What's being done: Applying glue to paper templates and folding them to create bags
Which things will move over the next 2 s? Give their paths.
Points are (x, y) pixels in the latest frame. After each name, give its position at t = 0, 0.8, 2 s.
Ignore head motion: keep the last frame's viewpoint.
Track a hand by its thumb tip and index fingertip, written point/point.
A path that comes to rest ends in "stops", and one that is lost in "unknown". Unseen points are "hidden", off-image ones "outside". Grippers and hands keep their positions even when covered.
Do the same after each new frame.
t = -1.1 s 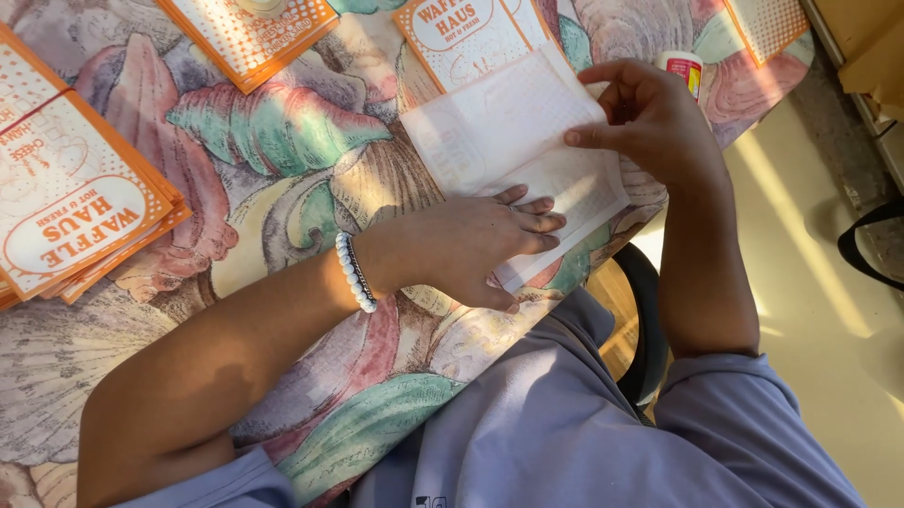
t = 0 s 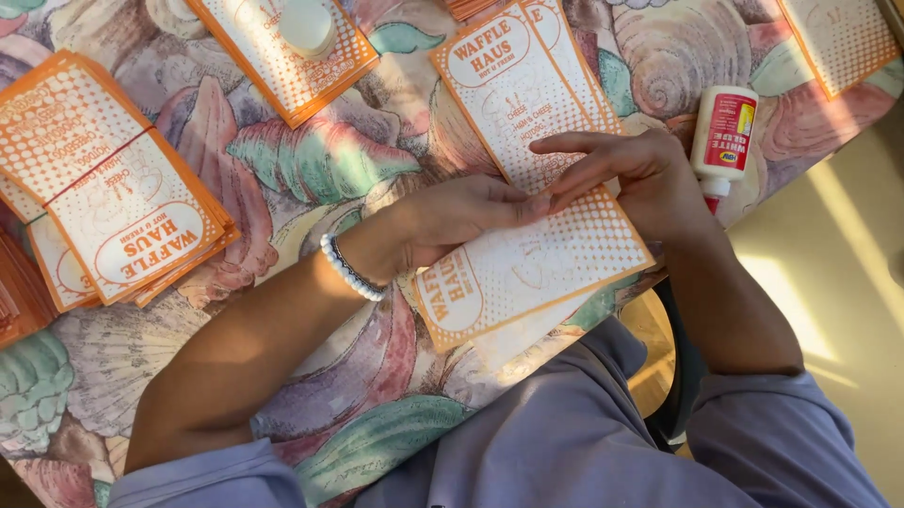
orange and white Waffle Haus paper bag: (534, 268) (573, 200) (558, 220)
left hand: (551, 206)/(553, 228) (548, 171)/(498, 204) (554, 166)/(530, 191)
right hand: (556, 230)/(562, 196) (598, 189)/(673, 84) outside

